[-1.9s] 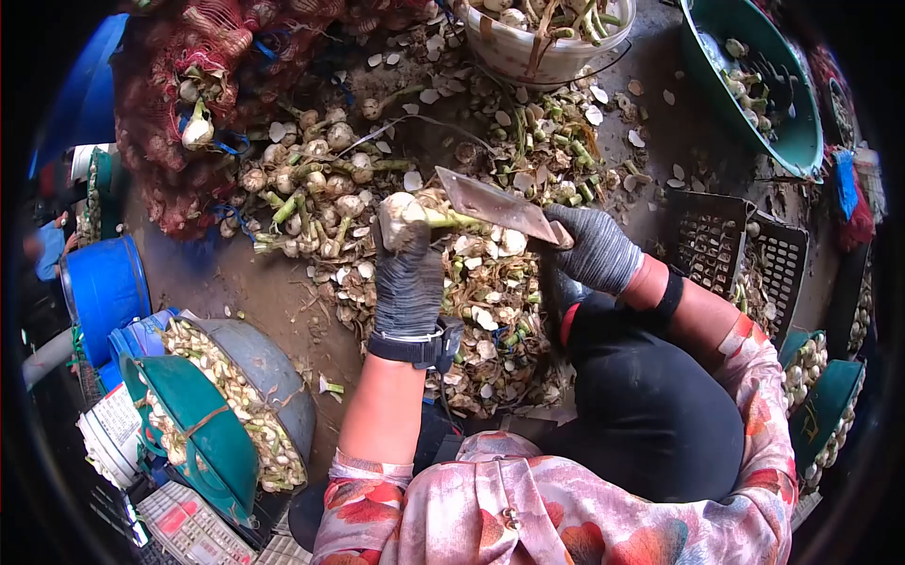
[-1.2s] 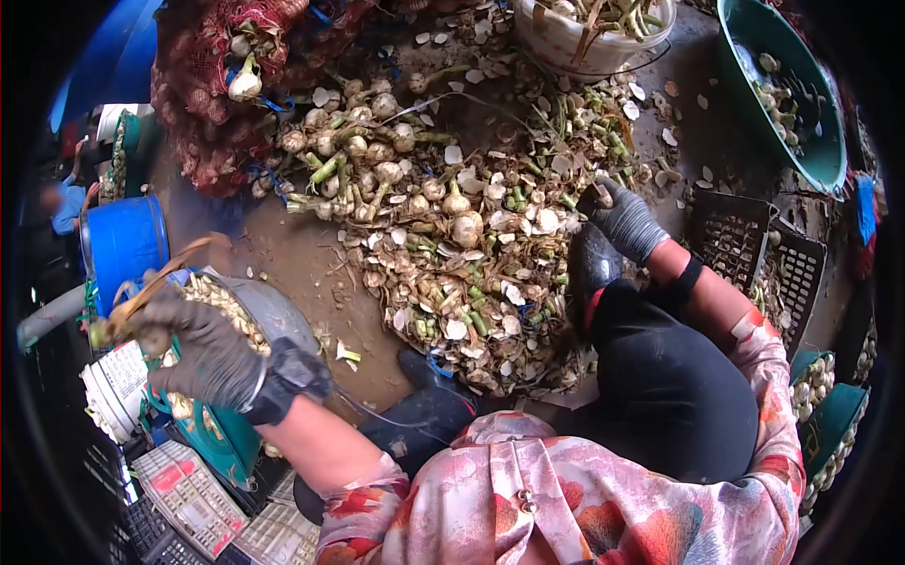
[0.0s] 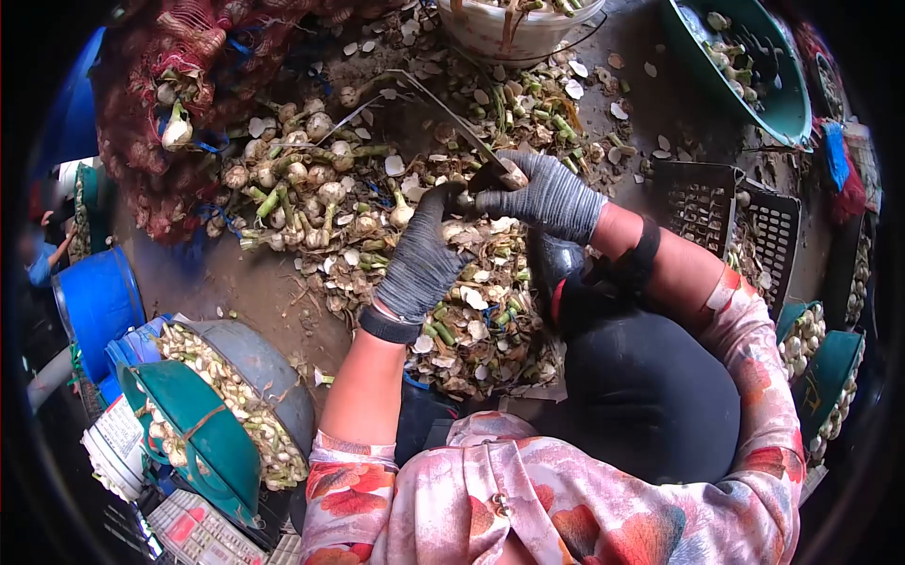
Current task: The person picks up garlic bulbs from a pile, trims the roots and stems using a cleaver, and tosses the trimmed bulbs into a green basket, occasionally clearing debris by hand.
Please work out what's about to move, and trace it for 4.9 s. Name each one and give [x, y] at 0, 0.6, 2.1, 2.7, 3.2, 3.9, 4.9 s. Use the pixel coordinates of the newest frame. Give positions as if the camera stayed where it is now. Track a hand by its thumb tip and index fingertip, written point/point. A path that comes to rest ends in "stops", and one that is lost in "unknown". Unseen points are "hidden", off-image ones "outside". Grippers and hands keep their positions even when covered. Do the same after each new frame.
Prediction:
steel cleaver: [464, 130] [468, 193] [515, 162] [432, 219] [464, 240] [447, 209] [518, 178]
garlic bulb with stem: [455, 212] [406, 214] hidden hidden hidden hidden hidden
garlic bulb with stem: hidden hidden [316, 204] [407, 193] [443, 212] [479, 243] hidden
left hand: [479, 230]/[461, 183] [485, 213]/[469, 170] [325, 201]/[310, 195] [422, 209]/[399, 180] [471, 251]/[451, 208] [494, 230]/[484, 197] [398, 218]/[418, 207]
right hand: [474, 205]/[483, 184] [547, 207]/[530, 183] [549, 203]/[553, 178] [499, 231]/[498, 212] [527, 227]/[520, 207] [509, 254]/[502, 205] [550, 220]/[555, 203]

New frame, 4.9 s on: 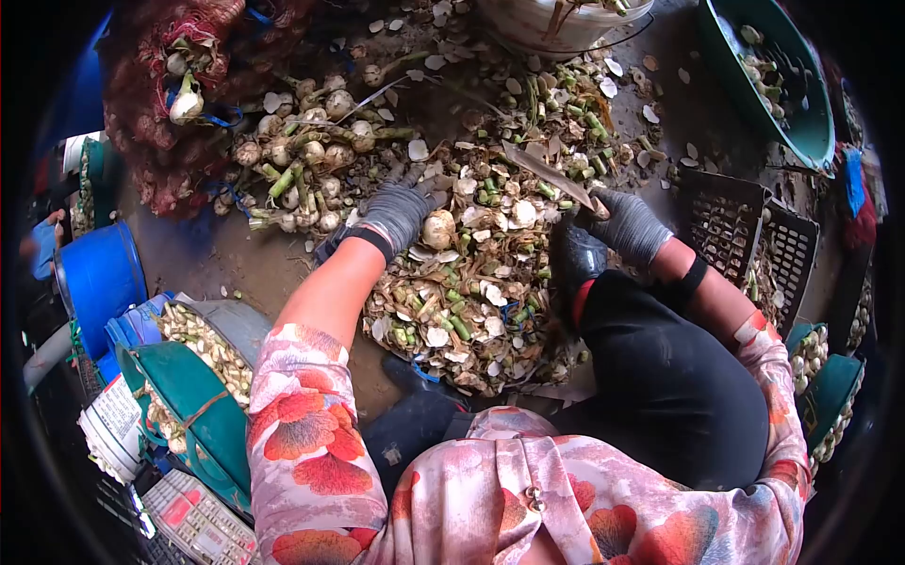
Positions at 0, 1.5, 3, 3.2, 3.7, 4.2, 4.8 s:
steel cleaver: [552, 175] [460, 242] [546, 154] [532, 170] [509, 182] [478, 146] [486, 155]
garlic bulb with dry stem: hidden hidden hidden hidden [359, 211] [466, 238] [465, 196]
left hand: [420, 206]/[441, 195] [452, 214]/[439, 185] [146, 299]/[170, 267] [363, 217]/[381, 190] [368, 197]/[371, 188] [472, 247]/[470, 228] [483, 213]/[485, 172]
right hand: [582, 221]/[586, 204] [547, 244]/[537, 223] [555, 206]/[566, 189] [557, 223]/[563, 203] [543, 229]/[552, 205] [507, 231]/[507, 198] [516, 217]/[522, 187]

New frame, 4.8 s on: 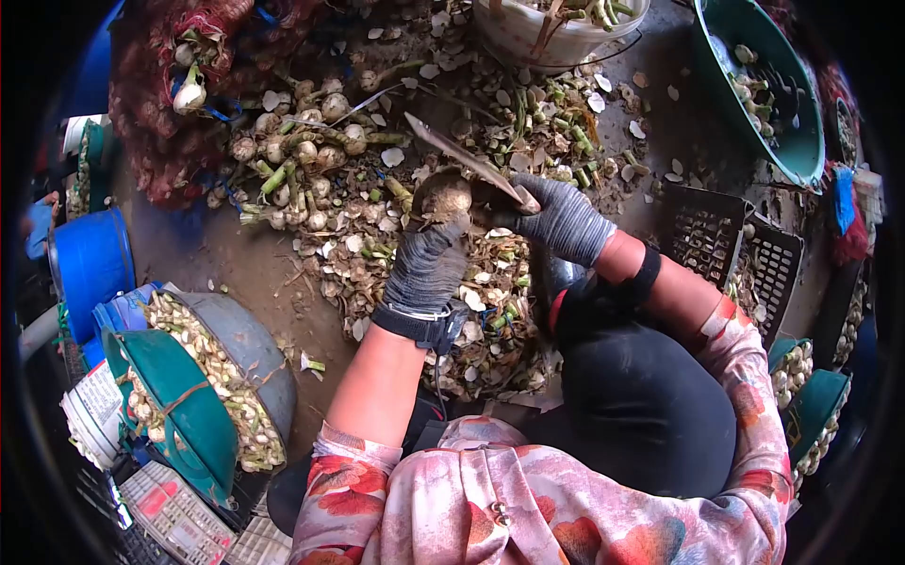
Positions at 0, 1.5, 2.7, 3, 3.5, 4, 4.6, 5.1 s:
steel cleaver: [468, 161] [441, 186] [447, 247] [454, 257] [567, 138] [429, 205] [513, 162] [538, 168]
garlic bulb with dry stem: [445, 198] [206, 324] hidden hidden hidden hidden hidden hidden
large garlic bulb: [417, 227] [417, 227] [456, 198] [461, 208] [476, 262] [461, 252] [190, 357] hidden
left hand: [460, 214]/[466, 177] [168, 352]/[188, 303] [419, 197]/[459, 195] [420, 227]/[454, 215] [502, 288]/[451, 208] [427, 217]/[444, 194] [199, 341]/[187, 322] [263, 172]/[241, 152]
right hand: [493, 221]/[502, 194] [476, 239]/[483, 212] [517, 254]/[519, 237] [523, 261]/[520, 242] [584, 179]/[588, 171] [477, 280]/[470, 221] [542, 206]/[551, 190] [564, 209]/[570, 193]

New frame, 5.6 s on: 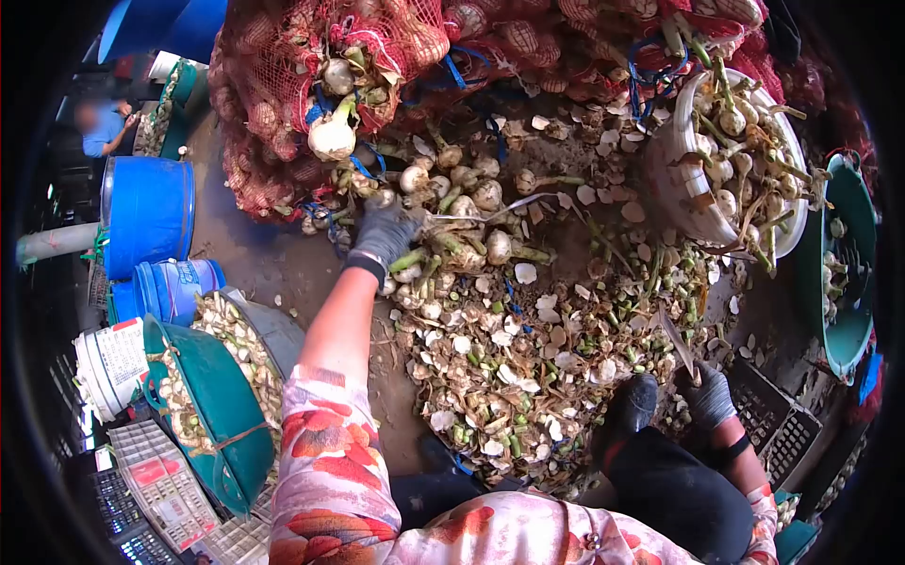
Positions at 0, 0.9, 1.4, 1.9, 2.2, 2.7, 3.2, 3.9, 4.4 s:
steel cleaver: [677, 340] [667, 326] [674, 337] [683, 345] [678, 347] [676, 343] [681, 342] [599, 382] [522, 452]
muddy garlic bulb: hidden [485, 168] [485, 168] [485, 168] [485, 168] [485, 168] [526, 184] [562, 296] [525, 362]
bunch of untrimmed garlic bulbs: [445, 219] [471, 265] [477, 257] stops
left hand: [424, 218]/[402, 200] [504, 290]/[488, 265] [352, 206]/[349, 209] [313, 212]/[316, 211] [332, 209]/[319, 214] [385, 160]/[369, 162] [517, 201]/[521, 157] [565, 374]/[565, 317] [501, 386]/[549, 382]
right hand: [679, 381]/[685, 372] [675, 363]/[679, 355] [678, 370]/[682, 369] [683, 377]/[687, 378] [681, 383]/[686, 382] [679, 382]/[686, 373] [681, 379]/[691, 371] [633, 423]/[649, 393] [587, 457]/[589, 446]

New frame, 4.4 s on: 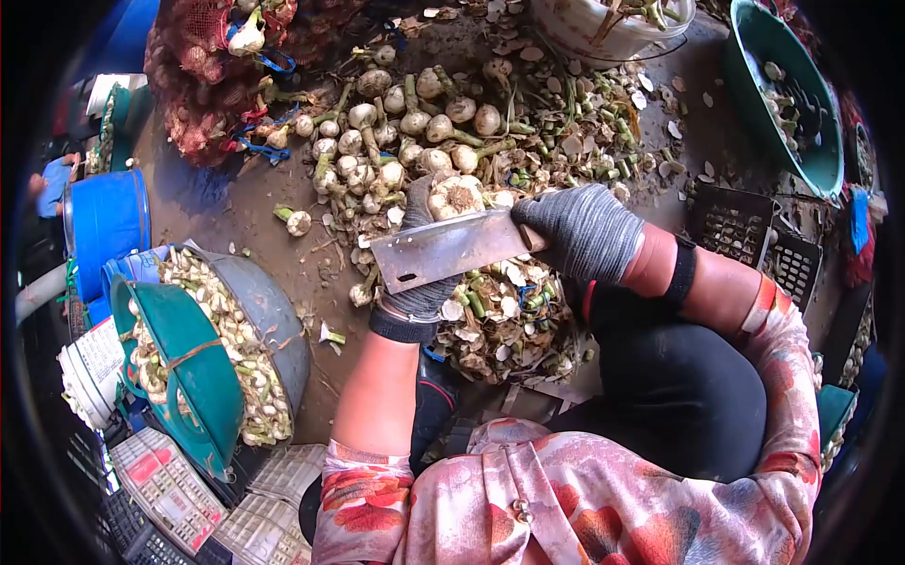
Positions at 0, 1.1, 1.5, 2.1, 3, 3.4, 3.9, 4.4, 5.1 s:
steel cleaver: [452, 249] [478, 195] [543, 161] [566, 173] [505, 187] [499, 239] [516, 245] [513, 245] [562, 147]
muddy garlic bulb: [455, 198] [504, 237] [409, 247] hidden hidden hidden hidden hidden hidden
garlic bulb with thick stem: [297, 222] [297, 222] [297, 222] [297, 222] [463, 218] [500, 198] [527, 202] [522, 195] [570, 195]
left hand: [418, 196]/[471, 185] [496, 198]/[495, 177] [402, 234]/[398, 220] [291, 231]/[277, 205] [458, 215]/[478, 184] [493, 207]/[499, 179] [538, 200]/[536, 189] [493, 185]/[514, 177] [580, 213]/[552, 159]
right hand: [533, 240]/[530, 226] [540, 239]/[530, 182] [580, 202]/[585, 186] [593, 213]/[597, 199] [554, 228]/[555, 200] [575, 242]/[571, 225] [584, 233]/[577, 220] [597, 247]/[585, 225] [570, 203]/[564, 188]

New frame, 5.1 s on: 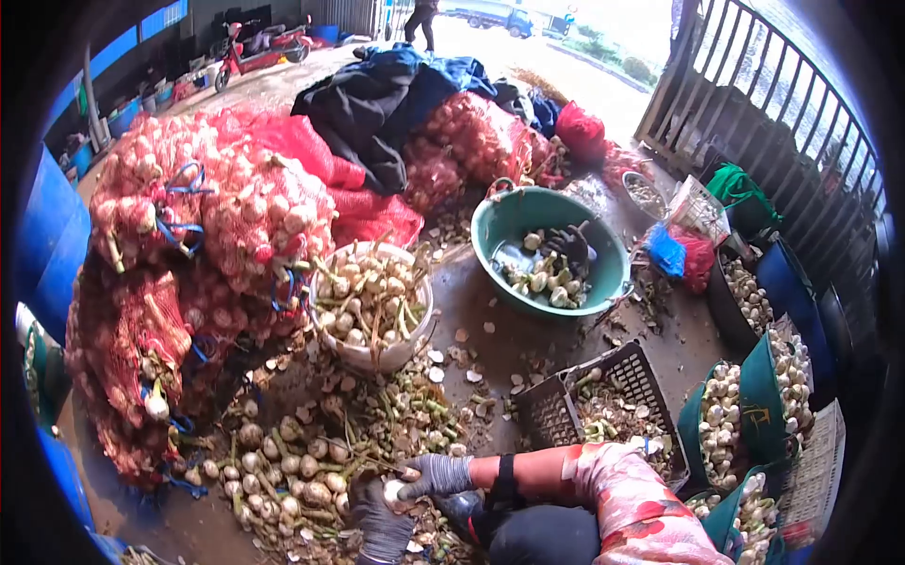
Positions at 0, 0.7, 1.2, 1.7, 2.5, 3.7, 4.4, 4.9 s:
steel cleaver: [379, 465] [389, 471] [402, 463] [398, 472] [388, 465] [349, 547] [362, 443] [380, 521]
garlic bulb with thick stem: [397, 492] [343, 504] [361, 522] [349, 516] [286, 551] hidden hidden hidden
garlic bulb with long stem: outside outside outside outside hidden outside [370, 502] [371, 496]
left hand: [410, 498]/[375, 477] [316, 504]/[341, 493] [342, 518]/[366, 503] [365, 516]/[334, 504] [263, 544]/[292, 537] [330, 554]/[325, 548] [368, 505]/[361, 491] [343, 510]/[357, 492]
right hand: [398, 497]/[396, 485] [418, 495]/[419, 479] [431, 482]/[433, 472] [427, 494]/[430, 487] [421, 480]/[422, 468] [389, 542]/[385, 526] [384, 484]/[398, 490] [433, 505]/[420, 496]

